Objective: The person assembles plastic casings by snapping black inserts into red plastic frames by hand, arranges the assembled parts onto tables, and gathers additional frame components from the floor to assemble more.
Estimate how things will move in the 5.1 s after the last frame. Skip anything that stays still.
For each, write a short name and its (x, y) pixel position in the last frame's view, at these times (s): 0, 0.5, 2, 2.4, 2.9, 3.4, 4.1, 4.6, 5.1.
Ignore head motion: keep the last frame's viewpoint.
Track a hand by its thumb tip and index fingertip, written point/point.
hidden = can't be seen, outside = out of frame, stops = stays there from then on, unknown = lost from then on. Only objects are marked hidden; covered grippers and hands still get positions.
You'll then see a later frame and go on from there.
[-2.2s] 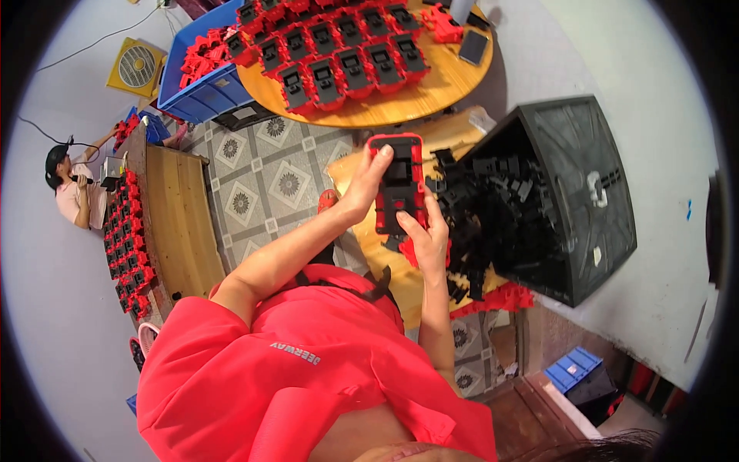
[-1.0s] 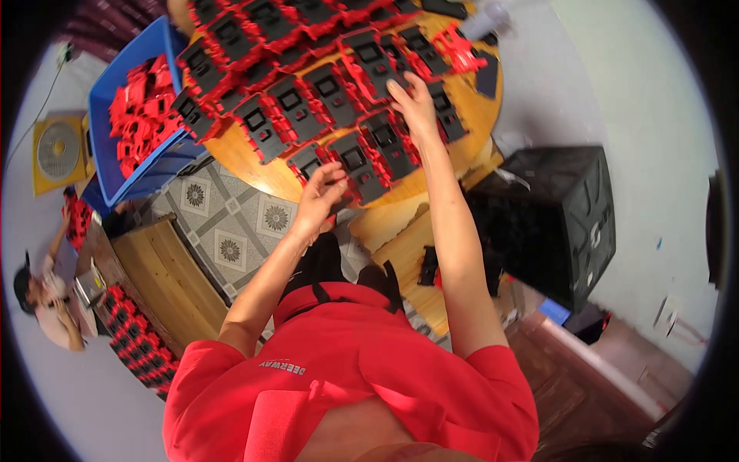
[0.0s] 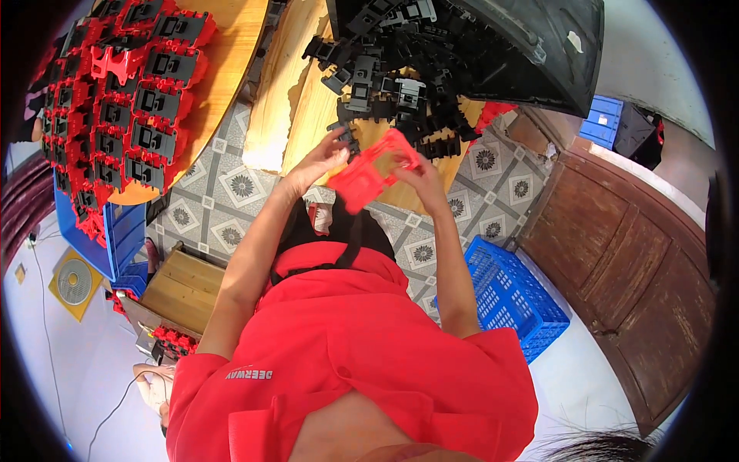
red plastic frame: (372, 171) (321, 158) (274, 140) (265, 151) (253, 151) (254, 157) (218, 214) (220, 238) (266, 156)
black plastic insert: hidden (422, 103) (233, 169) (220, 193) (219, 195) (231, 208) (201, 255) (207, 253) (260, 158)
left hand: (345, 148)/(336, 128) (306, 152)/(317, 133) (254, 158)/(239, 111) (256, 167)/(228, 114) (263, 165)/(227, 116) (258, 153)/(233, 111) (215, 200)/(187, 175) (227, 225)/(228, 209) (271, 149)/(268, 144)
right hand: (397, 171)/(397, 154) (409, 123)/(410, 107) (326, 143)/(332, 121) (290, 164)/(311, 152) (285, 169)/(296, 156) (278, 124)/(270, 98) (263, 192)/(255, 137) (251, 220)/(253, 206) (352, 161)/(384, 147)

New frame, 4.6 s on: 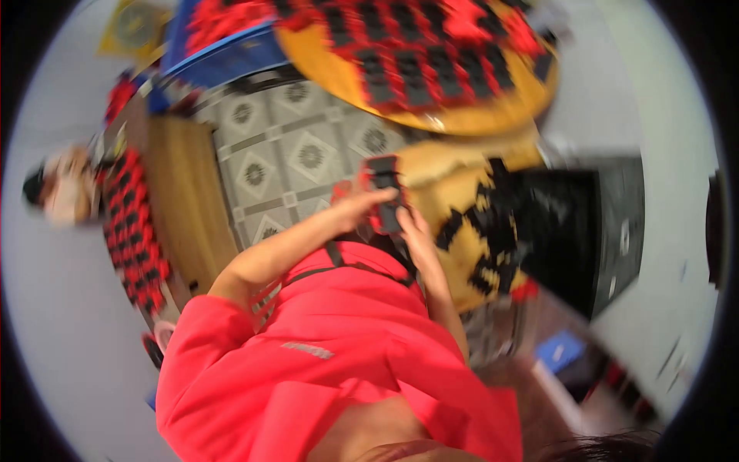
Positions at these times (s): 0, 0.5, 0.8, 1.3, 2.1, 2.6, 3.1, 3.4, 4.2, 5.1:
red plastic frame: (381, 194) (429, 186) (462, 184) stops
black plastic insert: (385, 194) (432, 185) (467, 185) stops
short stack of red frames: hidden hidden hidden hidden (519, 283) (519, 283) (519, 283) (519, 283) (526, 316) (622, 241)
left hand: (395, 195)/(397, 185) (425, 183)/(419, 176) (458, 181)/(450, 174) (435, 185)/(412, 174) (390, 275)/(385, 267) (394, 320)/(388, 310) (477, 333)/(475, 323) (516, 316)/(507, 299) (530, 333)/(523, 314) (632, 265)/(626, 241)
right hand: (400, 210)/(398, 201) (437, 243)/(459, 255) (447, 272)/(466, 282) (424, 305)/(436, 316) (347, 366)/(349, 365) (400, 389)/(401, 386) (489, 360)/(491, 356) (517, 322)/(527, 315) (529, 337)/(531, 335) (635, 277)/(635, 273)

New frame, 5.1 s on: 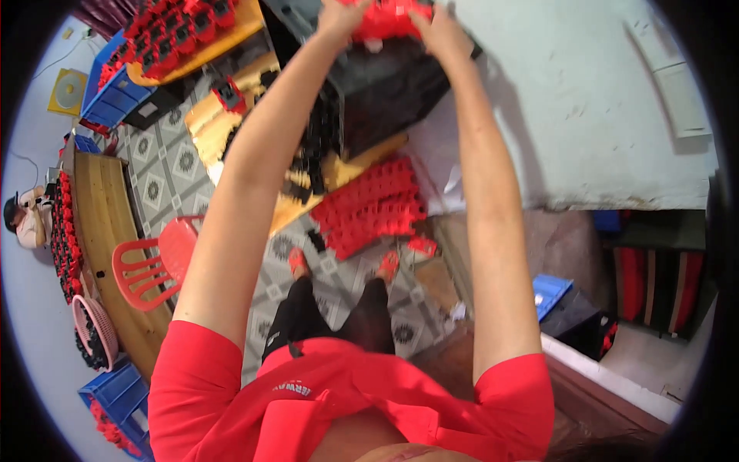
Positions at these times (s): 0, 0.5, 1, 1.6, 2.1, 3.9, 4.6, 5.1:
short stack of red frames: (387, 17) hidden hidden hidden (375, 9) stops
long stack of red frames: (373, 226) (373, 226) (373, 228) (358, 264) (230, 216) (224, 171) stops
red plastic frame: (423, 245) (423, 245) (423, 245) (423, 245) (423, 245) (430, 247) (422, 252) (391, 259)
black plastic insert: (316, 240) (316, 240) (316, 240) (316, 240) (316, 240) (316, 240) (298, 231) (299, 218)
left hand: outside (354, 254)/(338, 241) (346, 236)/(321, 231) (328, 288)/(300, 270) (194, 210)/(186, 186) (327, 249)/(316, 250) (298, 228)/(297, 226) (296, 207)/(308, 188)
right hand: (416, 14)/(433, 21) (422, 226)/(424, 225) (390, 235)/(402, 229) (387, 286)/(392, 277) (242, 262)/(246, 259) (416, 244)/(435, 239) (413, 248)/(426, 245) (390, 263)/(400, 255)

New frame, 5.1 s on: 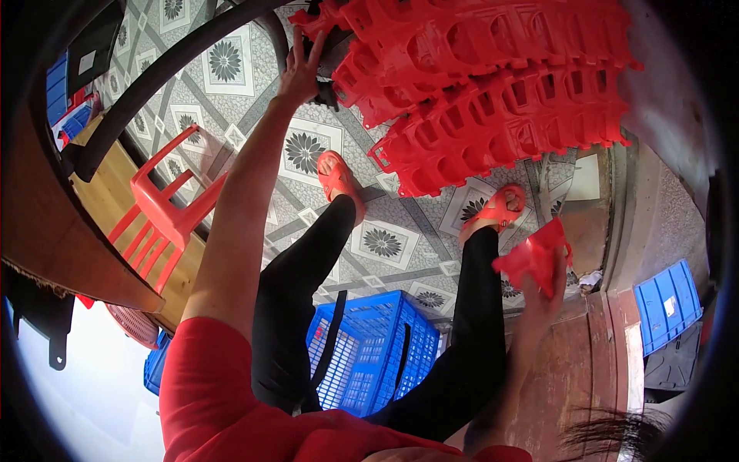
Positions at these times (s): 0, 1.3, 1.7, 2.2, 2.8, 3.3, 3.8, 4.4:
long stack of red frames: (50, 185) (50, 185) (50, 185) (50, 185) (50, 185) (90, 134) (81, 156) (156, 129)
red plastic frame: (533, 256) (490, 295) (447, 336) hidden hidden hidden hidden hidden
black plastic insert: (324, 94) (316, 159) (264, 302) hidden hidden hidden hidden hidden
black plastic insert: (309, 44) (288, 155) (221, 314) hidden hidden hidden hidden hidden
left hand: (314, 74)/(324, 30) (312, 169)/(301, 159) (255, 308)/(247, 302) unknown
right hand: (526, 275)/(557, 248) (471, 305)/(517, 275) (414, 341)/(449, 315) unknown

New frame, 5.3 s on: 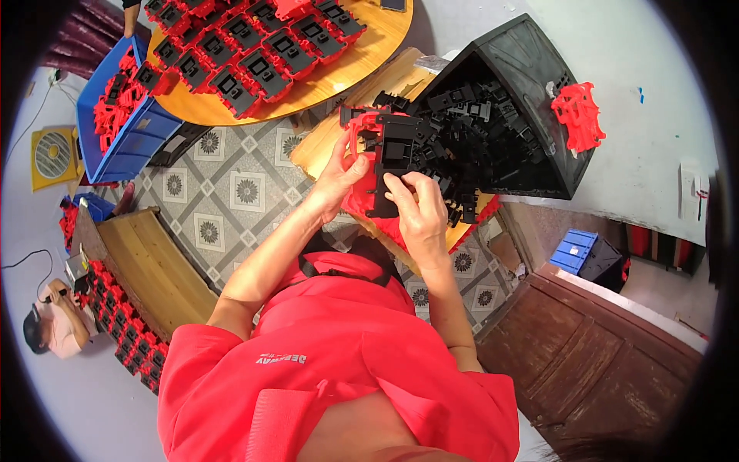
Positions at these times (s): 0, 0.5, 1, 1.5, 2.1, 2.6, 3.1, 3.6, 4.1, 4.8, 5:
red and black assembled casing: (291, 7) (291, 7) (291, 7) (291, 7) (291, 7) (291, 7) (291, 7) outside (171, 115) (97, 332) (93, 338)
red plastic frame: (369, 162) (348, 153) (345, 179) (358, 141) (370, 134) (253, 136) (218, 211) (191, 211) (181, 273) (127, 362) (116, 368)
black plastic insert: (396, 159) (362, 153) (345, 184) (356, 141) (371, 135) (252, 136) (218, 211) (191, 211) (181, 274) (128, 362) (117, 368)
left hand: (366, 155)/(353, 130) (340, 150)/(336, 119) (346, 162)/(329, 115) (332, 100)/(339, 96) (395, 171)/(349, 120) (277, 147)/(244, 147) (231, 216)/(224, 218) (202, 210)/(200, 215) (189, 267)/(188, 275) (127, 356)/(131, 355) (113, 359)/(117, 362)
right hand: (398, 194)/(391, 176) (360, 189)/(355, 169) (381, 144)/(374, 128) (387, 170)/(394, 138) (399, 162)/(391, 136) (355, 144)/(348, 140) (291, 21)/(321, 0) outside (197, 108)/(191, 114) (94, 313)/(98, 313) (92, 327)/(88, 318)

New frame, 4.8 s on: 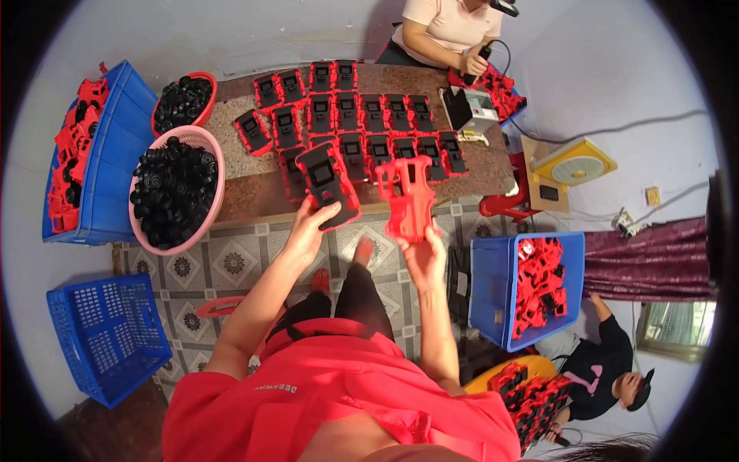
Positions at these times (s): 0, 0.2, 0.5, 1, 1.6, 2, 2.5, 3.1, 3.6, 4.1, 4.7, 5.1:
red and black assembled casing: (408, 199) (405, 112) (401, 68) (395, 73) (405, 73) (409, 75) (395, 81) (384, 84) (389, 89) (409, 77) hidden hidden
red plastic frame: (328, 185) (337, 119) (367, 66) (368, 82) (370, 75) (370, 75) (370, 75) (370, 75) (370, 75) (370, 75) hidden hidden
black plastic insert: (327, 185) (336, 119) (367, 65) (368, 81) (370, 75) (370, 75) (370, 75) (370, 75) (370, 75) (370, 75) hidden hidden
left hand: (336, 205)/(332, 189) (351, 135)/(342, 124) (381, 74)/(358, 66) (374, 90)/(347, 82) (373, 103)/(365, 89) (404, 94)/(398, 82) (407, 92)/(406, 66) (387, 80)/(380, 57) (385, 85)/(382, 67) (392, 83)/(395, 70) (415, 269)/(428, 263) (402, 365)/(415, 359)
right hand: (430, 226)/(422, 208) (417, 133)/(428, 121) (398, 82)/(417, 65) (394, 95)/(403, 75) (421, 108)/(427, 97) (424, 212)/(432, 200) (432, 244)/(437, 236) (433, 238)/(436, 230) (434, 240)/(437, 232) (425, 254)/(432, 247) (366, 346)/(374, 347) (343, 415)/(344, 419)

